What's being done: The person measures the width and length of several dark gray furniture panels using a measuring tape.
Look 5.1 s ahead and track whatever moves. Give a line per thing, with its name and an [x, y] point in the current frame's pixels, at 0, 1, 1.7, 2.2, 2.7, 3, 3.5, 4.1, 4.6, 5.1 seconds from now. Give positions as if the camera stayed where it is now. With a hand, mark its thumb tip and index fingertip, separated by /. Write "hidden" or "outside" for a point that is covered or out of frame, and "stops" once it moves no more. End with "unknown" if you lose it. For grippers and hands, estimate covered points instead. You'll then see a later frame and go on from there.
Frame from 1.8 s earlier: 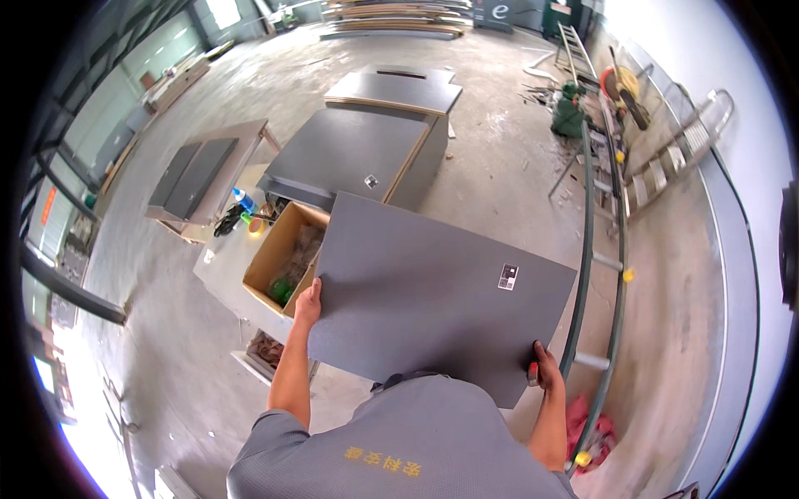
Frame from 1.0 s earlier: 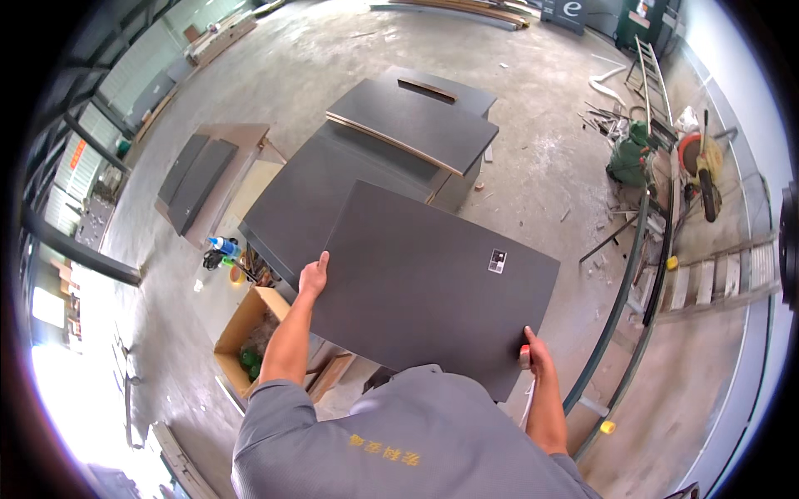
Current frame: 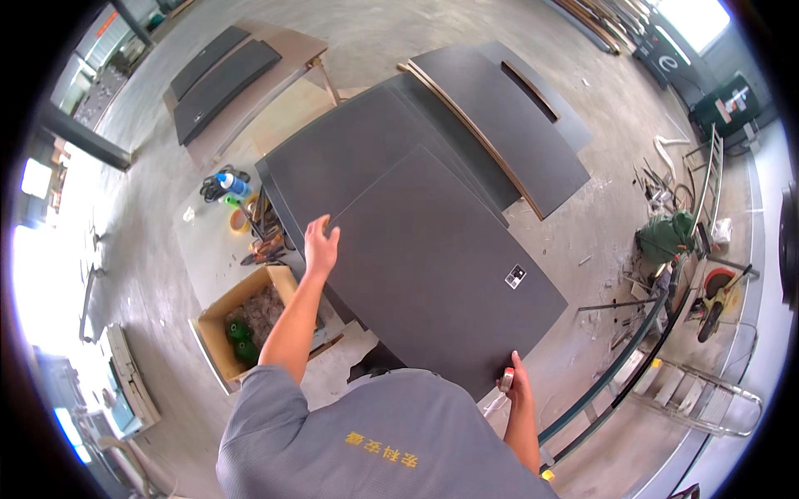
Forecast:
dark gray panel with label: [437, 268] [374, 202] [368, 196] stops
red tape measure: [507, 379] [437, 309] [491, 251] [470, 277] [513, 228] [508, 229] [502, 228] [497, 228] [501, 286] [405, 407]
left hand: [335, 227]/[329, 223] [348, 296]/[332, 279] [342, 313]/[335, 307] [448, 278]/[442, 271] [327, 338]/[322, 340] [338, 322]/[333, 324] [338, 322]/[333, 325] [337, 318]/[332, 322] [346, 369]/[345, 366] [359, 447]/[360, 446]
right hand: [515, 350]/[502, 359] [430, 284]/[423, 294] [482, 235]/[490, 214] [445, 277]/[418, 254] [491, 225]/[499, 226] [487, 223]/[498, 226] [483, 220]/[484, 224] [481, 221]/[482, 224] [478, 289]/[480, 294] [385, 415]/[390, 412]

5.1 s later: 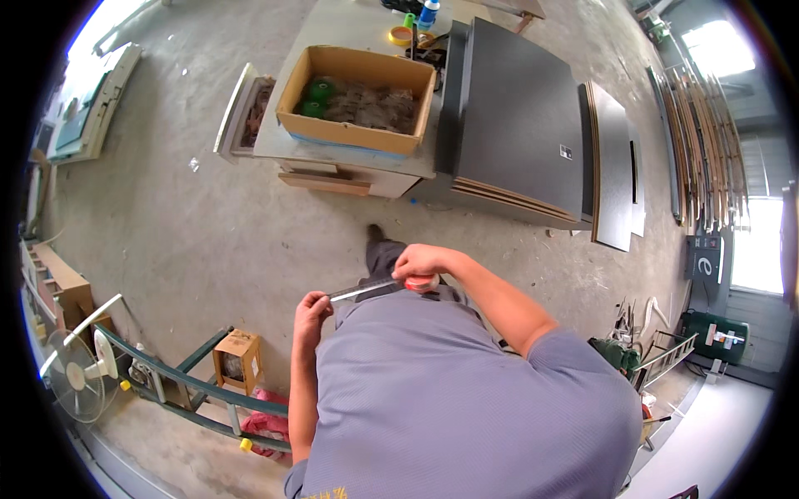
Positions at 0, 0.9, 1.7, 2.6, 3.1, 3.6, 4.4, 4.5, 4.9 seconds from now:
red tape measure: [419, 283] [207, 198] [203, 71] outside outside outside outside outside outside
left hand: [324, 297]/[326, 297] [194, 324]/[199, 326] [128, 87]/[129, 88] outside outside outside outside outside outside
right hand: [397, 277]/[398, 280] [168, 186]/[173, 192] [203, 60]/[197, 69] outside outside outside outside outside outside

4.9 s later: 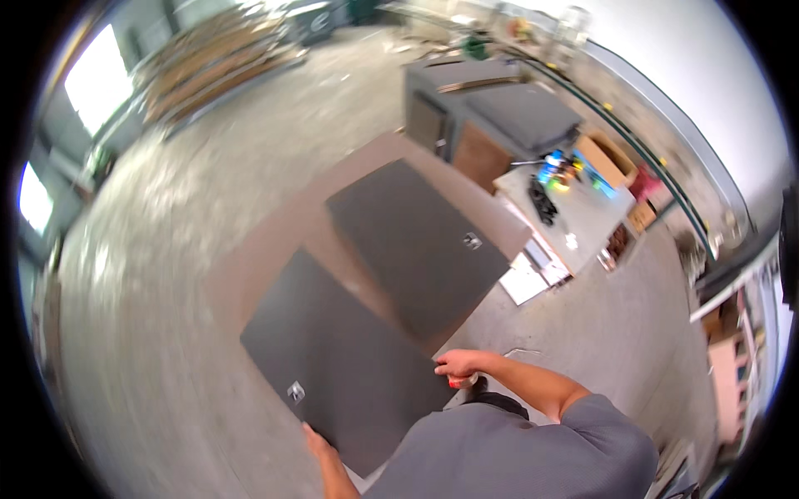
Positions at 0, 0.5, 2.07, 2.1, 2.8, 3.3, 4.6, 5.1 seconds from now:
dark gray panel with label: [340, 362] [403, 282] [720, 227] [719, 222] [663, 153] [611, 141] [550, 111] [554, 109]
red tape measure: [461, 380] hidden [710, 284] [710, 280] [685, 208] [641, 158] [588, 115] [589, 112]
left hand: [305, 421]/[314, 417] [356, 392]/[350, 381] [701, 177]/[696, 182] [700, 174]/[695, 178] [655, 126]/[646, 129] [607, 109]/[601, 112] [527, 92]/[520, 92] [583, 119]/[581, 123]
right hand: [438, 372]/[446, 375] [534, 386]/[528, 377] [715, 275]/[712, 276] [715, 273]/[712, 274] [687, 198]/[679, 200] [637, 149]/[636, 154] [579, 106]/[580, 114] [582, 111]/[580, 115]

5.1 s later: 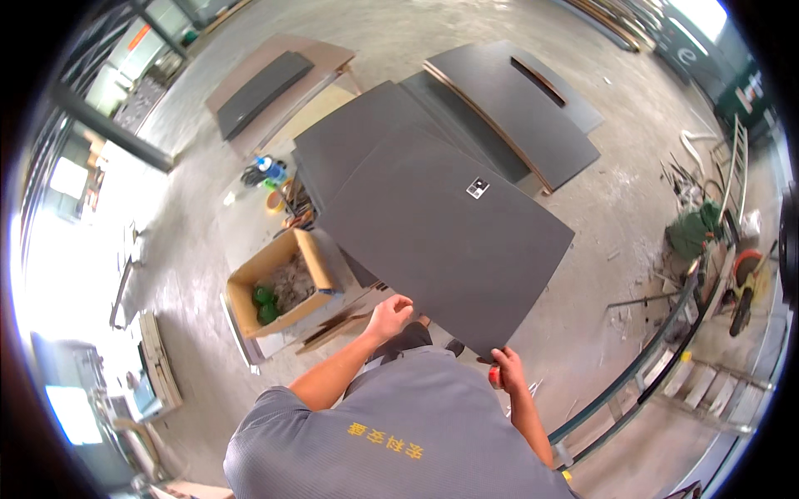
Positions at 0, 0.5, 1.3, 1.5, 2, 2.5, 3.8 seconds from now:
dark gray panel with label: [443, 237] [395, 202] [376, 179] [377, 181] [379, 175] [384, 178] [389, 182]
red tape measure: [496, 377] [458, 319] [446, 284] [469, 263] [494, 235] [511, 222] [513, 235]
left hand: [409, 305]/[406, 300] [386, 315]/[362, 296] [373, 291]/[348, 254] [366, 283]/[343, 265] [356, 272]/[346, 269] [359, 275]/[346, 279] [361, 284]/[351, 289]
right hand: [492, 351]/[488, 345] [452, 293]/[459, 289] [438, 258]/[451, 245] [466, 237]/[485, 214] [485, 210]/[485, 195] [500, 201]/[492, 192] [503, 216]/[496, 202]

